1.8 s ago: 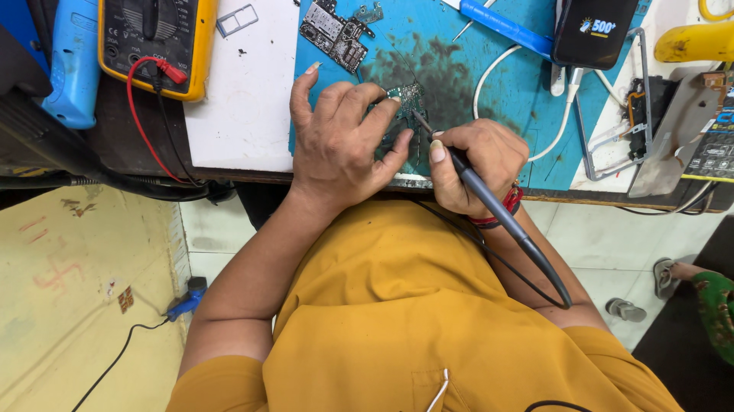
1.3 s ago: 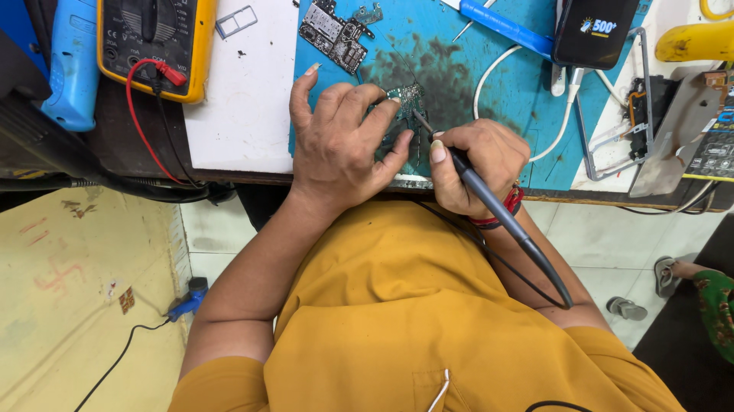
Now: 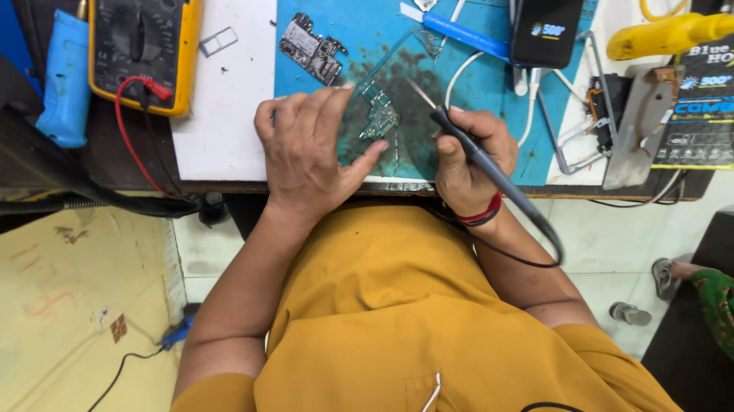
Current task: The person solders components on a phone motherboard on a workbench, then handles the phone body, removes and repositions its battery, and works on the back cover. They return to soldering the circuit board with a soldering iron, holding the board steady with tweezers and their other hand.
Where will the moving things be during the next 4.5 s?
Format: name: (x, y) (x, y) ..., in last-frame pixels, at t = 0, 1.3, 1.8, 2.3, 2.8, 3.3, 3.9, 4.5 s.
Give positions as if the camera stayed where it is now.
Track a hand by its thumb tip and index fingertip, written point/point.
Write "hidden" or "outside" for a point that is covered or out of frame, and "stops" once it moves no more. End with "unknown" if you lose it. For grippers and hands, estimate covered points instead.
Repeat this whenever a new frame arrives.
grey soldering iron: (483, 162) (454, 165) (454, 165) (453, 167) (453, 166) (454, 169) (449, 168) (414, 149)
green circuit board: (377, 110) (370, 97) stops
left hand: (381, 144)/(348, 86) (369, 133)/(355, 69) (369, 132)/(356, 68) (368, 132)/(357, 69) (368, 133)/(356, 70) (362, 132)/(357, 72) (363, 133)/(356, 71) (371, 130)/(350, 68)
right hand: (440, 138)/(454, 112) (402, 130)/(413, 135) (401, 130)/(413, 135) (401, 131)/(410, 134) (402, 131)/(411, 134) (405, 133)/(414, 136) (398, 132)/(408, 133) (388, 116)/(394, 84)

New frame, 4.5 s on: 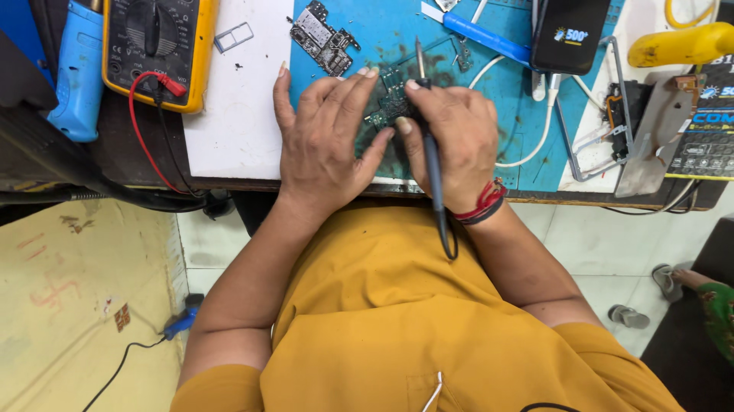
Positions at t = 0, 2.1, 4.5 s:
grey soldering iron: (431, 154) (549, 159) (526, 151)
right hand: (406, 120)/(415, 88) (548, 174)/(561, 117) (520, 144)/(545, 98)

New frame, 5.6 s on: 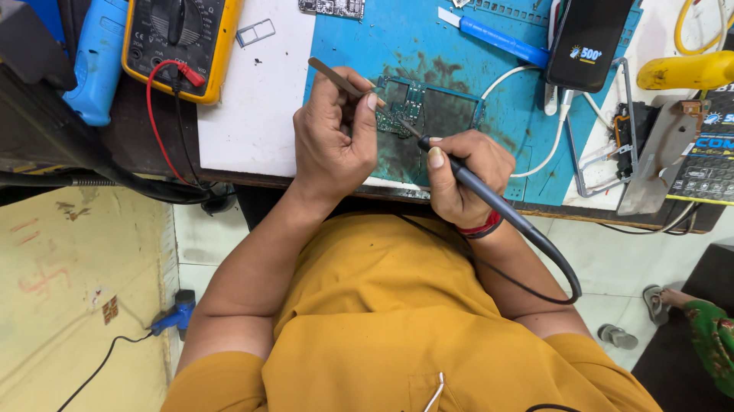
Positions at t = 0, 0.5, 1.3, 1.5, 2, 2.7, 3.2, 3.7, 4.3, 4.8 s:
grey soldering iron: (477, 188) (471, 186) (468, 184) (468, 184) (466, 184) (462, 184) (463, 185) (461, 184) (465, 185) (420, 140)
metal tweezers: (347, 87) (353, 86) (349, 86) (350, 86) (348, 86) (345, 84) (346, 85) (345, 85) (351, 87) (318, 87)
left hand: (371, 95)/(364, 83) (373, 95)/(368, 83) (371, 95)/(366, 83) (371, 95)/(366, 83) (368, 93)/(363, 82) (368, 91)/(363, 81) (367, 91)/(364, 81) (366, 91)/(363, 81) (371, 92)/(366, 82) (347, 91)/(338, 80)
right hand: (433, 146)/(441, 148) (425, 143)/(432, 147) (424, 143)/(431, 147) (423, 143)/(431, 147) (422, 143)/(427, 148) (420, 144)/(427, 145) (420, 144)/(425, 144) (419, 143)/(426, 143) (426, 146)/(431, 144) (380, 135)/(418, 81)

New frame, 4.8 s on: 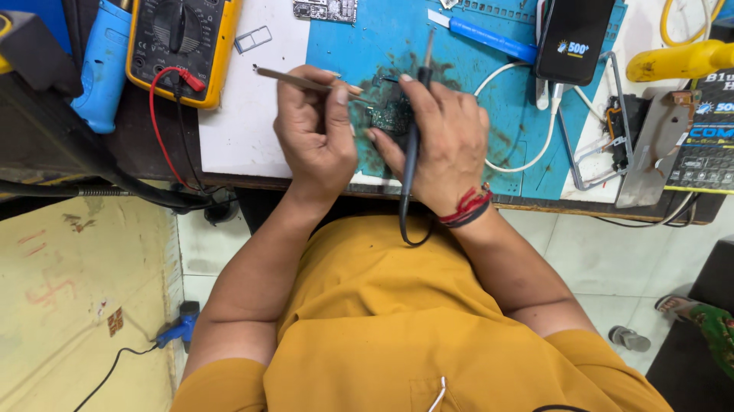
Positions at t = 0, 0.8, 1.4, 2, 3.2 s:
grey soldering iron: (414, 135) (449, 139) (472, 171) stops
metal tweezers: (313, 86) (332, 97) (346, 87) stops
left hand: (341, 89)/(332, 79) (361, 101)/(351, 89) (371, 92)/(361, 82) (367, 91)/(359, 81) (364, 91)/(356, 79)
right hand: (375, 132)/(409, 77) (421, 124)/(454, 85) (427, 134)/(429, 130) stops

